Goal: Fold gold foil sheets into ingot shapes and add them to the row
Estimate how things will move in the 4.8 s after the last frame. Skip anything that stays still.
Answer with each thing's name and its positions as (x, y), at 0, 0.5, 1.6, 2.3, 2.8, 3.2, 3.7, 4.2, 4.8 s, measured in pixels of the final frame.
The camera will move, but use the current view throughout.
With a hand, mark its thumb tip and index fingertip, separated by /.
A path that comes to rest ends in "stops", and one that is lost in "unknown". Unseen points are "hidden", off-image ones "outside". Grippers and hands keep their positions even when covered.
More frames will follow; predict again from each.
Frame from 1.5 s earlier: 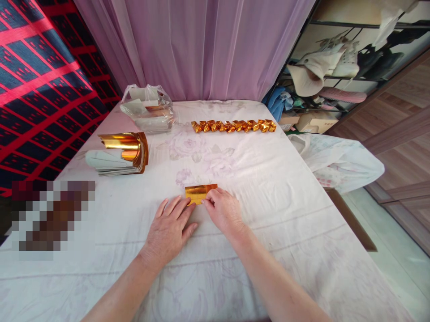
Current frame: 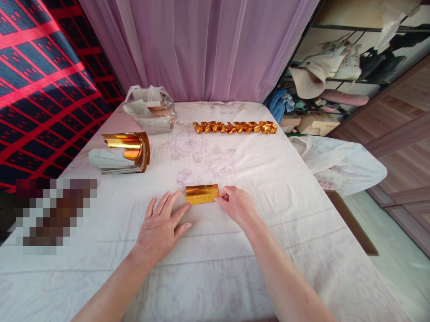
left hand: (188, 221)/(189, 205) (191, 201)/(192, 194) (185, 200)/(187, 200) (178, 197)/(179, 195) (180, 198)/(178, 200) (180, 197)/(179, 189) (193, 208)/(198, 203) (197, 212)/(199, 204) (198, 212)/(199, 204)
right hand: (218, 198)/(220, 201) (218, 195)/(220, 200) (222, 195)/(218, 196) (222, 191)/(218, 188) (213, 195)/(209, 190) (214, 194)/(212, 193) (217, 194)/(215, 193) (219, 195)/(217, 191) (219, 199)/(214, 201)

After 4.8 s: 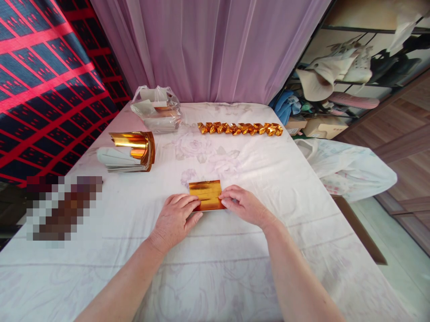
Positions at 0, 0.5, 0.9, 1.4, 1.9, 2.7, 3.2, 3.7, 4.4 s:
left hand: (202, 212)/(202, 204) (200, 211)/(201, 199) (194, 206)/(199, 189) (199, 210)/(204, 195) (217, 227)/(216, 207) stops
right hand: (223, 200)/(218, 202) (223, 204)/(221, 206) (221, 200)/(227, 207) (220, 197)/(227, 205) (220, 197)/(226, 203) (222, 196)/(224, 201) stops

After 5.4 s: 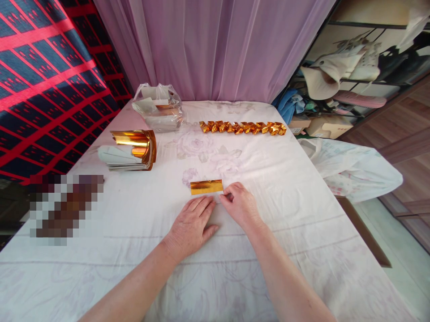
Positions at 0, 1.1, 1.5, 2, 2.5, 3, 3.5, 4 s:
left hand: (219, 226)/(217, 204) (218, 226)/(217, 203) (218, 225)/(217, 204) (218, 226)/(218, 203) (218, 226)/(219, 202) (209, 225)/(209, 205) (194, 227)/(197, 206) (194, 224)/(196, 206)
right hand: (222, 195)/(224, 198) (219, 200)/(221, 195) (227, 201)/(221, 197) (220, 195)/(221, 197) (218, 197)/(220, 196) (218, 197)/(221, 196) (219, 197)/(220, 197) (210, 203)/(206, 193)

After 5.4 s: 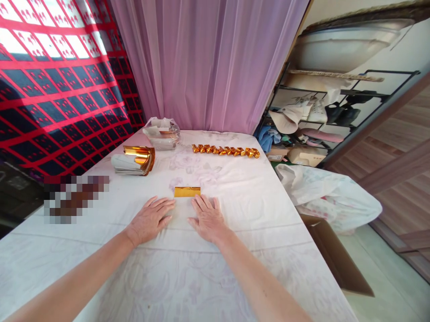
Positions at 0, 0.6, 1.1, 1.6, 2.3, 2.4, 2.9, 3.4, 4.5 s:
left hand: (170, 217)/(176, 208) (169, 217)/(174, 208) (169, 217)/(175, 208) (178, 220)/(183, 205) (183, 227)/(187, 207) (182, 226)/(186, 207) (178, 222)/(181, 208) (180, 223)/(182, 208) (178, 214)/(180, 209)
right hand: (187, 217)/(191, 200) (185, 218)/(190, 200) (186, 218)/(191, 201) (188, 220)/(191, 202) (187, 224)/(187, 206) (189, 225)/(189, 207) (195, 221)/(196, 204) (184, 224)/(186, 206) (196, 215)/(195, 207)

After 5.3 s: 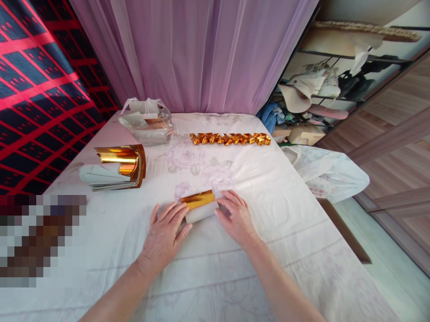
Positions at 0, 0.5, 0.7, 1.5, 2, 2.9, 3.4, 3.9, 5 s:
gold foil sheet with white back: (200, 205) (199, 206) (199, 207) (200, 206) (201, 211) (202, 214) (203, 216) (203, 211) (203, 220)
left hand: (189, 223)/(189, 209) (187, 221)/(189, 211) (187, 221)/(189, 211) (188, 223)/(189, 210) (186, 222)/(189, 212) (190, 228)/(194, 212) (190, 227)/(197, 215) (202, 239)/(205, 214) (190, 218)/(186, 231)
right hand: (217, 210)/(215, 203) (217, 212)/(212, 202) (217, 212)/(212, 204) (216, 218)/(213, 210) (217, 214)/(221, 224) (218, 209)/(215, 203) (220, 207)/(220, 199) (222, 208)/(218, 206) (220, 207)/(220, 199)

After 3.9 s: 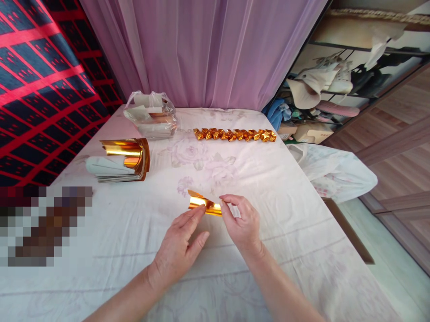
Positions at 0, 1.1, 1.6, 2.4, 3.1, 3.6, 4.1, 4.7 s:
left hand: (204, 232)/(207, 208) (193, 212)/(188, 224) (185, 212)/(182, 193) (208, 236)/(206, 215) (207, 234)/(208, 215) (199, 229)/(201, 223) (194, 219)/(199, 202) (214, 241)/(213, 220)
right hand: (224, 202)/(221, 201) (223, 201)/(223, 194) (224, 204)/(223, 197) (237, 221)/(222, 206) (228, 222)/(217, 217) (226, 220)/(219, 218) (222, 209)/(221, 213) (221, 208)/(221, 211)

